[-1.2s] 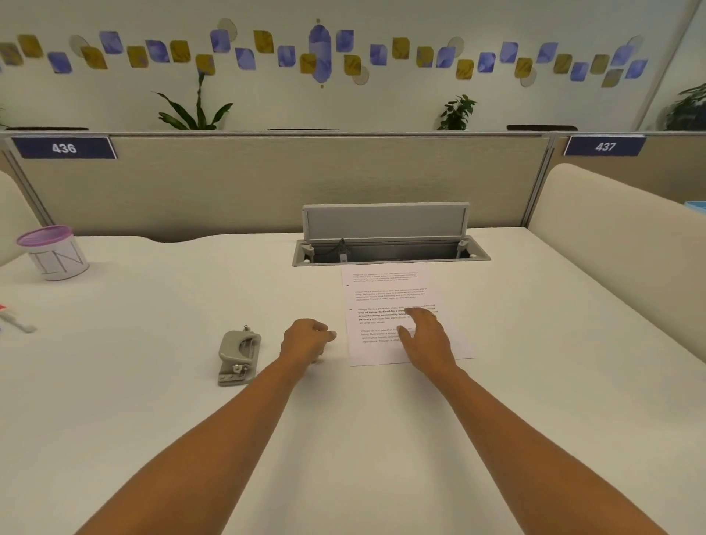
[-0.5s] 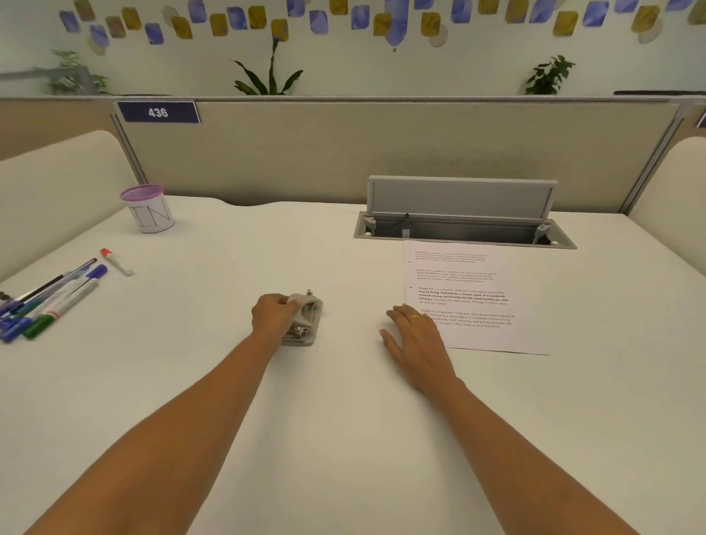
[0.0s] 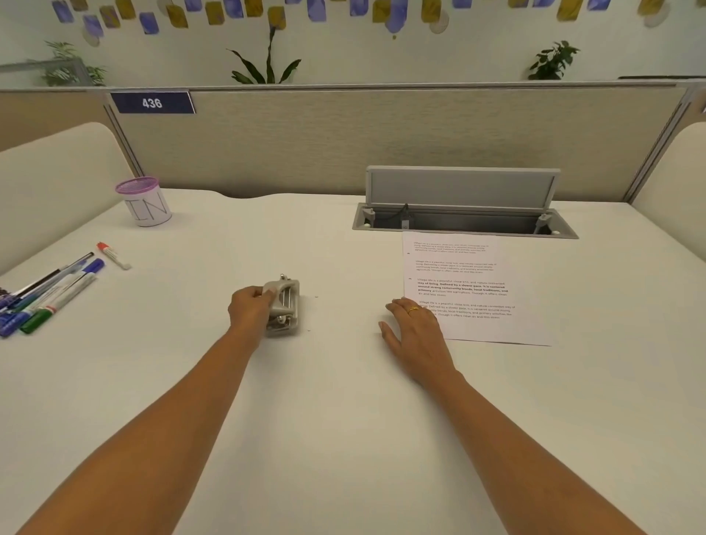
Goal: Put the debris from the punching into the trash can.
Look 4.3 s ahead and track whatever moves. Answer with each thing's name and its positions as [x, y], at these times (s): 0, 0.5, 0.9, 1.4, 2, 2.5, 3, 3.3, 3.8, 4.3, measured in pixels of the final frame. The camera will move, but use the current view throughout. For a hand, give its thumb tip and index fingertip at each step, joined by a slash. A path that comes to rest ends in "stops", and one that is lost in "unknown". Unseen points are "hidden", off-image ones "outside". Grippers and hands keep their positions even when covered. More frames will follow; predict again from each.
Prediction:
grey metal hole puncher: [282, 306] [272, 287] [275, 296] [240, 295] [144, 311] [116, 303] stops
tiny punched paper scrap: [318, 297] [318, 297] [318, 297] [318, 297] [318, 297] [318, 297] [314, 309] [312, 316] [308, 330] [311, 323]
left hand: [273, 290]/[273, 297] [264, 285]/[272, 286] [278, 303]/[282, 291] [214, 278]/[238, 281] [119, 279]/[125, 297] [90, 265]/[84, 283] [193, 305]/[194, 295] stops
right hand: [384, 321]/[388, 303] [385, 321]/[389, 306] [385, 322]/[389, 308] [383, 328]/[381, 318] [345, 313]/[341, 298] [343, 309]/[341, 296] [328, 310]/[316, 293] [327, 326]/[312, 312] [316, 327]/[311, 326] [318, 324]/[312, 322]

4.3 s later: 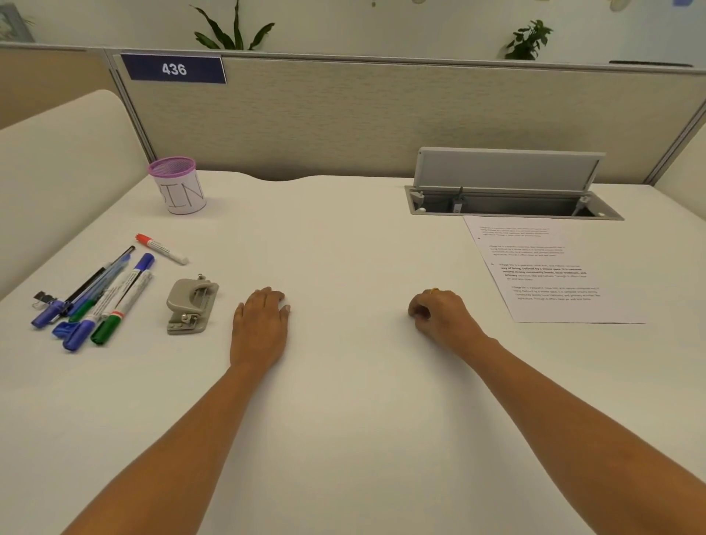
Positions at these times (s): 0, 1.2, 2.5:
tiny punched paper scrap: [414, 314] [208, 201] [166, 150]
left hand: [282, 305]/[278, 295] [129, 234]/[116, 234] [112, 228]/[106, 254]
right hand: [423, 315]/[413, 313] [216, 198]/[208, 198] [168, 146]/[163, 146]

